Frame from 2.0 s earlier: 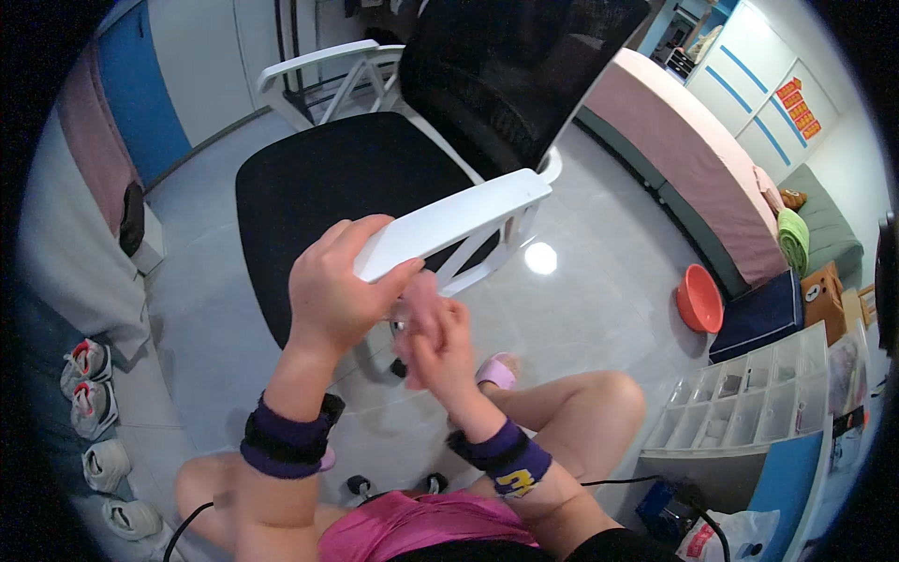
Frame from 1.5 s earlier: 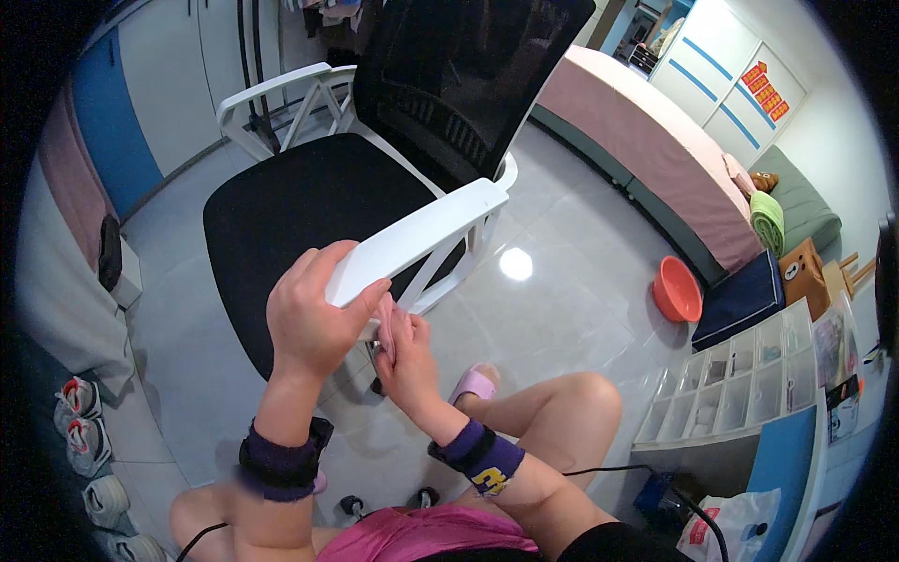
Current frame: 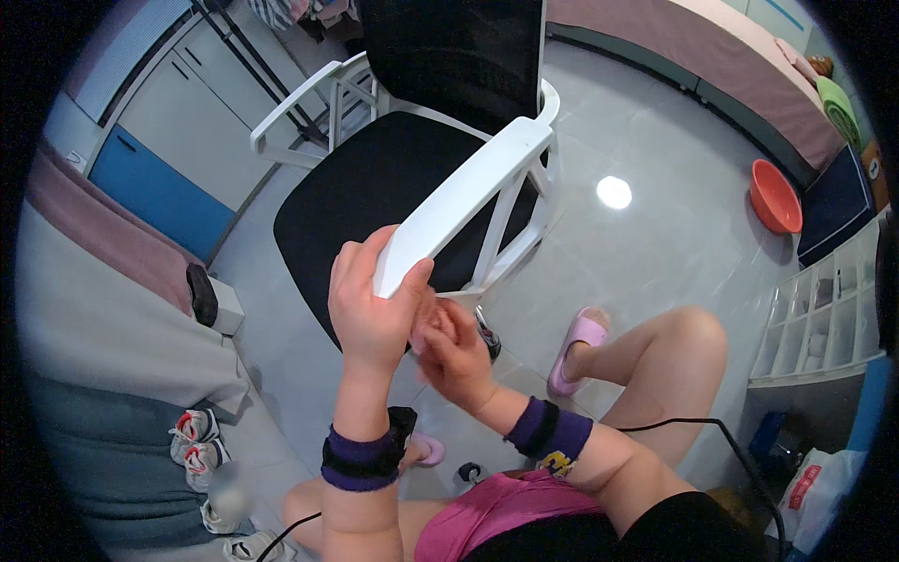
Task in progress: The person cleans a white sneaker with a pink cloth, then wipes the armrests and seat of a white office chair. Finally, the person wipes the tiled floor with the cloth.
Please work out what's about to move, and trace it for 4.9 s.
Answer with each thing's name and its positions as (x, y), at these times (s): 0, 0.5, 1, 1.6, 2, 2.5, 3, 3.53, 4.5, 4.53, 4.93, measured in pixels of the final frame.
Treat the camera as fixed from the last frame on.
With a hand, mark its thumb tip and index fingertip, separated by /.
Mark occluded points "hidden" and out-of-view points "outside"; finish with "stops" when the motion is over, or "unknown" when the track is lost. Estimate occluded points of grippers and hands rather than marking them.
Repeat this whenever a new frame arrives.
pink cloth: (426, 320) (461, 314) (504, 278) (534, 254) (461, 218) (441, 224) (429, 198) (489, 171) (553, 170) (548, 178) (435, 283)
white office chair with black seat and mesh back: (407, 176) (445, 170) (459, 149) (452, 149) (430, 149) (405, 135) (380, 140) (375, 155) (364, 167) (362, 168) (352, 165)
left hand: (427, 263)/(396, 233) (417, 264)/(394, 234) (375, 279)/(359, 246) (408, 247)/(394, 207) (407, 257)/(387, 230) (384, 288)/(362, 276) (410, 318)/(385, 299) (365, 288)/(352, 265) (406, 284)/(380, 261) stops
right hand: (425, 349)/(419, 315) (458, 343)/(459, 314) (506, 298)/(506, 277) (520, 278)/(531, 243) (455, 274)/(450, 237) (410, 294)/(406, 259) (412, 227)/(414, 205) (478, 184)/(478, 161) (532, 185)/(553, 160) (524, 187)/(545, 163) (392, 327)/(389, 303)

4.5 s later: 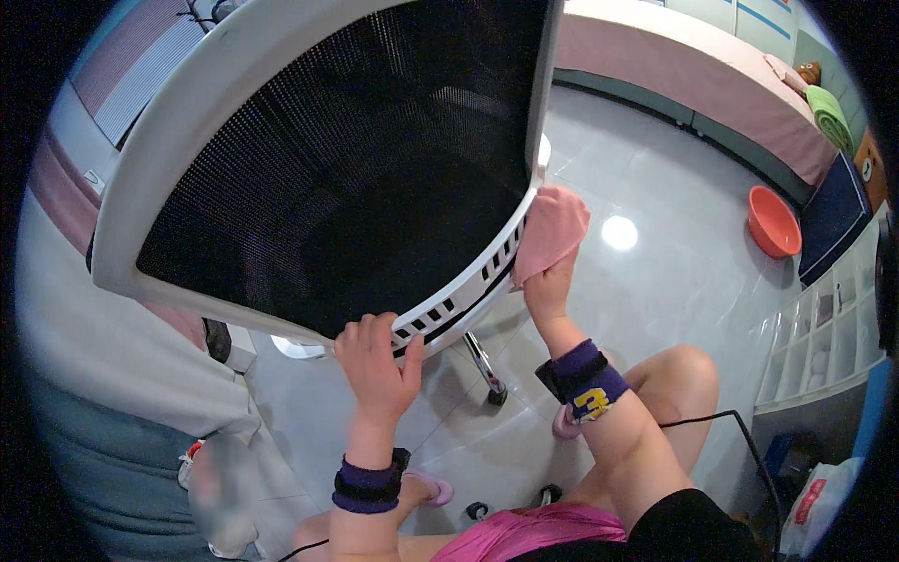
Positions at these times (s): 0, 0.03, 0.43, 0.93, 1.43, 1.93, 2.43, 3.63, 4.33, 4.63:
pink cloth: (551, 229) (546, 237) (444, 336) (521, 287) (518, 271) (331, 187) (424, 240) (135, 234) (195, 142) (202, 106)
white office chair with black seat and mesh back: (379, 232) (377, 232) (369, 229) (386, 228) (397, 241) (367, 246) (354, 253) (331, 236) (342, 263) (357, 248)
left hand: (418, 338)/(395, 318) (420, 338)/(395, 318) (422, 338)/(393, 317) (351, 336)/(346, 330) (462, 313)/(446, 297) (423, 323)/(408, 323) (433, 319)/(419, 317) (190, 293)/(179, 250) (259, 270)/(198, 259) (221, 279)/(180, 269)
right hand: (532, 244)/(551, 220) (525, 246)/(544, 223) (405, 375)/(401, 353) (513, 289)/(526, 265) (506, 290)/(525, 250) (356, 274)/(328, 242) (399, 274)/(399, 212) (150, 306)/(117, 283) (191, 198)/(176, 151) (213, 155)/(180, 118)

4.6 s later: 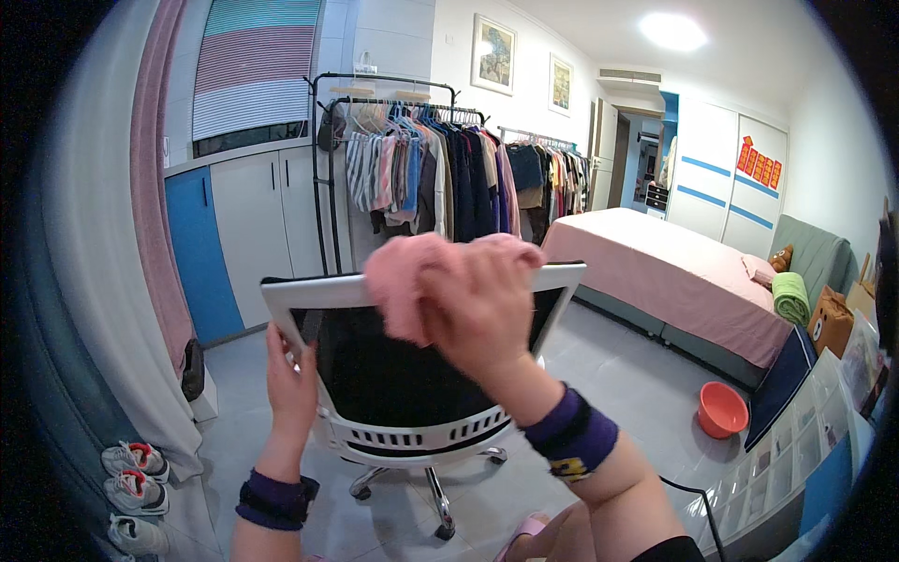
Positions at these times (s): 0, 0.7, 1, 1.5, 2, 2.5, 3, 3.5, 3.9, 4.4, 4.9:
pink cloth: (435, 275) (477, 376) (462, 418) (488, 413) (428, 477) (415, 467) (400, 473) (376, 401) (368, 405) (403, 498) (491, 462)
white office chair with black seat and mesh back: (419, 377) (405, 385) (392, 377) (385, 375) (398, 375) (390, 407) (393, 405) (385, 402) (388, 403) (392, 410) (395, 416)
left hand: (311, 348)/(277, 319) (432, 456)/(402, 417) (426, 458)/(391, 422) (397, 432)/(393, 416) (389, 438)/(386, 441) (344, 484)/(348, 487) (341, 485)/(347, 483) (333, 487)/(344, 483) (336, 483)/(346, 479) (332, 483)/(340, 476) (309, 519)/(286, 495)
right hand: (425, 300)/(425, 273) (466, 388)/(469, 350) (467, 421)/(462, 404) (498, 413)/(498, 402) (430, 477)/(426, 462) (431, 481)/(418, 463) (397, 496)/(383, 481) (371, 408)/(370, 396) (359, 419)/(349, 405) (401, 535)/(386, 518) (468, 485)/(467, 458)

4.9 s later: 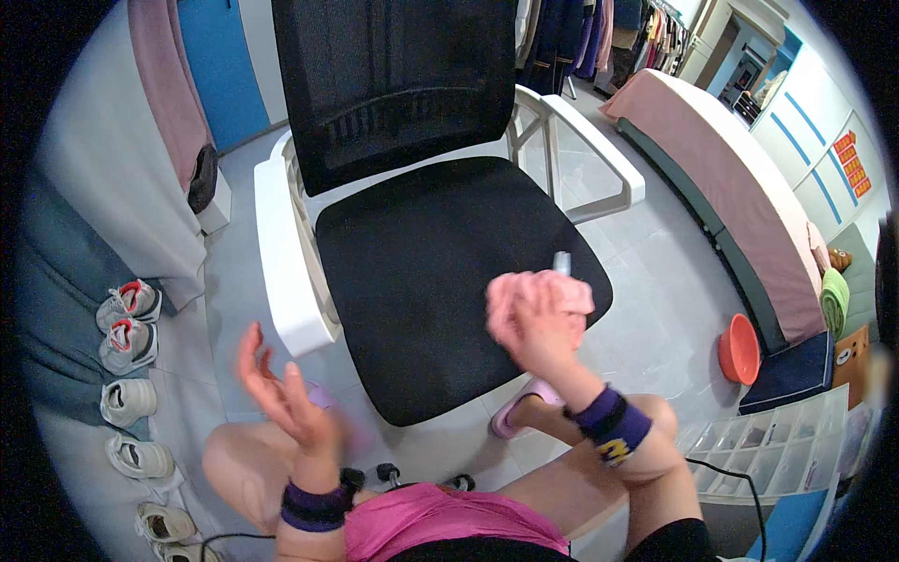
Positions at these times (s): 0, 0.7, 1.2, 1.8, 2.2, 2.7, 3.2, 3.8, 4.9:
pink cloth: (535, 305) (498, 340) (396, 245) (486, 344) (491, 348) (475, 212) (412, 288) (547, 301) (492, 291)
white office chair with black seat and mesh back: (428, 218) (428, 217) (433, 207) (426, 214) (431, 213) (426, 210) (435, 205) (438, 205) (471, 159)
left hand: (289, 365)/(262, 331) (357, 386)/(373, 376) (361, 382)/(379, 370) (351, 371)/(353, 367) (410, 380)/(389, 346) (401, 366)/(390, 336) (409, 351)/(388, 328) (416, 363)/(381, 333) (446, 285)/(428, 257)
right hand: (500, 328)/(507, 292) (483, 385)/(475, 334) (364, 289)/(357, 258) (486, 399)/(476, 365) (479, 392)/(475, 353) (457, 236)/(453, 206) (398, 330)/(382, 300) (526, 339)/(524, 311) (491, 263)/(475, 269)

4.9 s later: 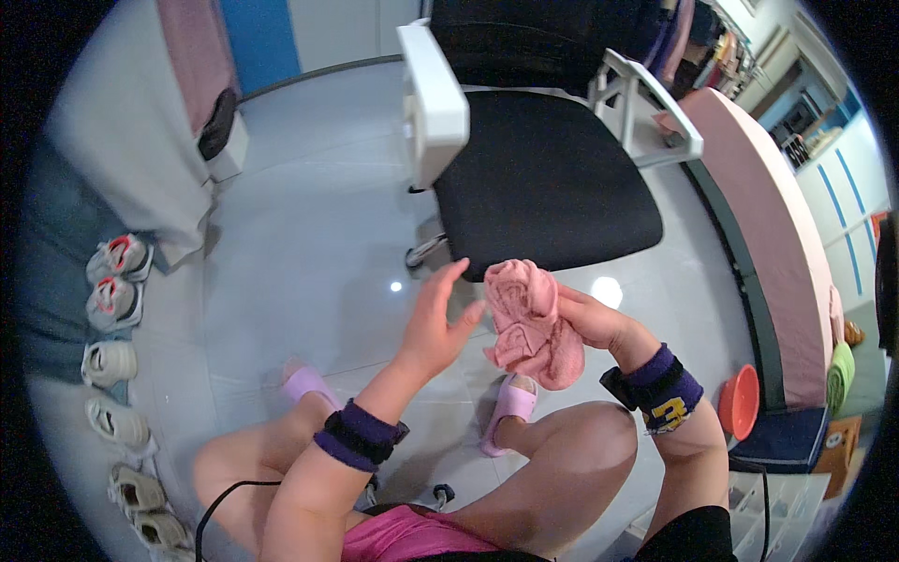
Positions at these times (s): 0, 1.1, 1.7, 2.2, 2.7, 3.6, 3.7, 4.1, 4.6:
pink cloth: (531, 323) (290, 348) (315, 342) (306, 334) (241, 314) (305, 375) (279, 364) (243, 405) (318, 437)
left hand: (479, 306)/(463, 266) (251, 346)/(249, 340) (279, 342)/(273, 332) (319, 335)/(299, 315) (248, 320)/(229, 305) (320, 378)/(296, 359) (294, 364)/(272, 345) (257, 410)/(232, 412) (336, 437)/(312, 449)
right hand: (539, 292)/(515, 290) (307, 318)/(315, 331) (338, 330)/(348, 326) (336, 362)/(324, 338) (264, 332)/(249, 317) (337, 401)/(327, 383) (310, 386)/(301, 368) (265, 403)/(247, 399) (343, 431)/(323, 430)

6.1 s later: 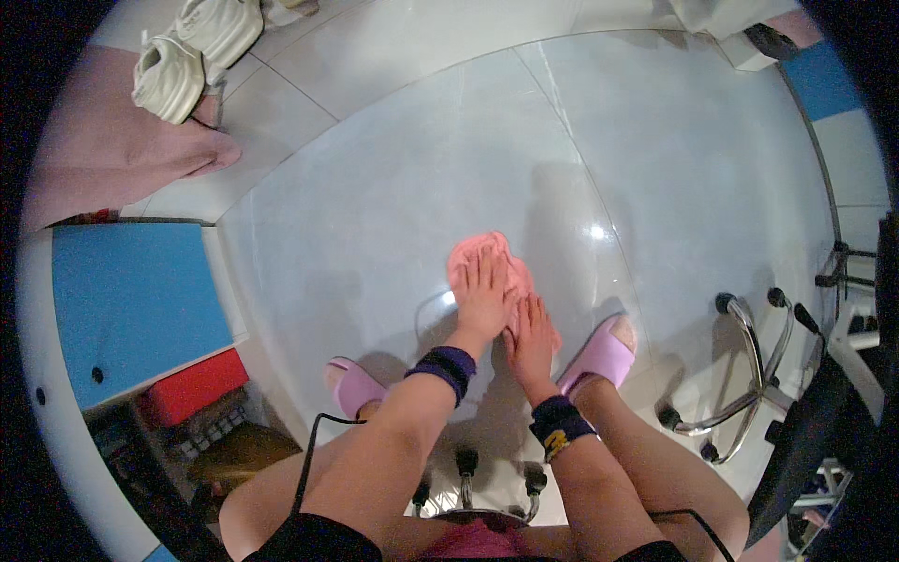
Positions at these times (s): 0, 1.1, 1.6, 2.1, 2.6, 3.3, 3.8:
pink cloth: (501, 284) (370, 156) (390, 249) (314, 189) (303, 281) (415, 294) (352, 209)
left hand: (513, 291)/(498, 252) (373, 161)/(365, 133) (402, 261)/(395, 231) (325, 192)/(313, 167) (300, 280)/(273, 273) (413, 291)/(382, 281) (356, 223)/(323, 209)
right hand: (511, 328)/(523, 299) (375, 198)/(378, 167) (426, 304)/(411, 282) (345, 220)/(326, 202) (324, 284)/(304, 281) (455, 313)/(433, 309) (389, 213)/(366, 217)

